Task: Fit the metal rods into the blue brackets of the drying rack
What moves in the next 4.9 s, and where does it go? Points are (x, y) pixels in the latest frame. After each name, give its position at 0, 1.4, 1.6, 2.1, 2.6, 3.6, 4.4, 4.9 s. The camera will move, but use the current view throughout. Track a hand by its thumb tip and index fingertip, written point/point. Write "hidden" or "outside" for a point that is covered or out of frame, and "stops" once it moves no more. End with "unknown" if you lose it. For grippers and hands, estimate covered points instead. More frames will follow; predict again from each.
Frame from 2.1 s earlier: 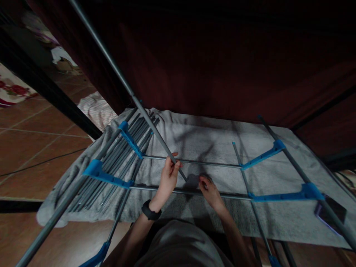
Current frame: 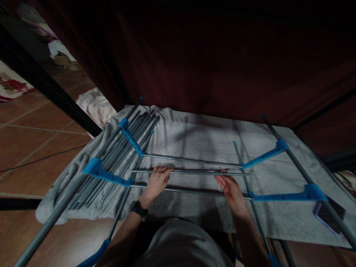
gray metal rod: (192, 172) (194, 173) (197, 173) (198, 173) (201, 173) (196, 171) (195, 171) (193, 171)
left hand: (165, 175)/(175, 172) (160, 173)/(164, 172) (159, 173)/(165, 173) (160, 173)/(166, 171) (159, 173)/(167, 171) (151, 169)/(153, 165) (154, 164)/(152, 164) (158, 164)/(151, 168)
right hand: (223, 177)/(223, 174) (227, 177)/(229, 176) (229, 176)/(231, 175) (229, 176)/(231, 175) (231, 175)/(234, 177) (229, 176)/(233, 176) stops

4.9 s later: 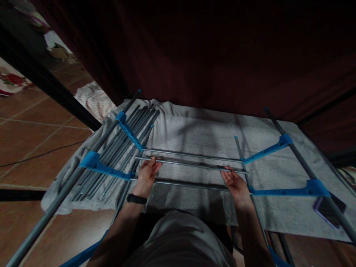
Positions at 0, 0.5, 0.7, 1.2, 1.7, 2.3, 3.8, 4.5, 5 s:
left hand: (157, 158)/(151, 162) (170, 161)/(165, 160) (170, 161)/(165, 161) (171, 160)/(165, 162) (176, 160)/(170, 164) (184, 168)/(188, 163) (186, 167)/(190, 165) (189, 165)/(193, 163) (188, 164)/(191, 161)
right hand: (229, 170)/(232, 169) (229, 168)/(231, 169) (228, 169)/(231, 168) (229, 168)/(231, 169) (227, 169)/(229, 171) (228, 167)/(229, 171) (238, 160)/(240, 161) (240, 157)/(242, 159) (237, 159)/(238, 161)

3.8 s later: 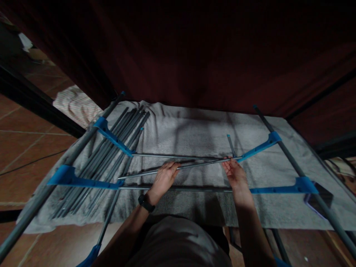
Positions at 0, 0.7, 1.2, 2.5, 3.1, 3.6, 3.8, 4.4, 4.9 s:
left hand: (178, 171)/(182, 168) (181, 168)/(185, 166) (180, 168)/(183, 164) (167, 171)/(174, 167) (167, 170)/(174, 168) (162, 169)/(168, 165) (161, 169)/(167, 164) (162, 169)/(169, 166) (165, 169)/(171, 166)
right hand: (230, 160)/(232, 161) (232, 156)/(234, 158) (229, 158)/(231, 160) (218, 164)/(220, 167) stops

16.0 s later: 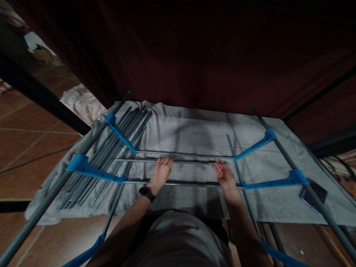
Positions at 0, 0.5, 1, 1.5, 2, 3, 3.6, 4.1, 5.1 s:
gray metal rod: (172, 161) (176, 163) (177, 161) (184, 161) stops
left hand: (167, 166)/(174, 162) (169, 165)/(174, 161) (173, 164)/(176, 162) (155, 159)/(159, 157) (141, 158)/(138, 155) (150, 159)/(149, 159) (156, 161)/(152, 162) (160, 160)/(156, 161) (176, 165)/(178, 166)
right hand: (220, 163)/(223, 163) (223, 162)/(225, 164) (225, 160)/(227, 162) (229, 163)/(231, 166) (230, 163)/(233, 165) (230, 164)/(233, 164) (226, 166)/(230, 167) (227, 165)/(231, 168) (224, 167)/(229, 167)

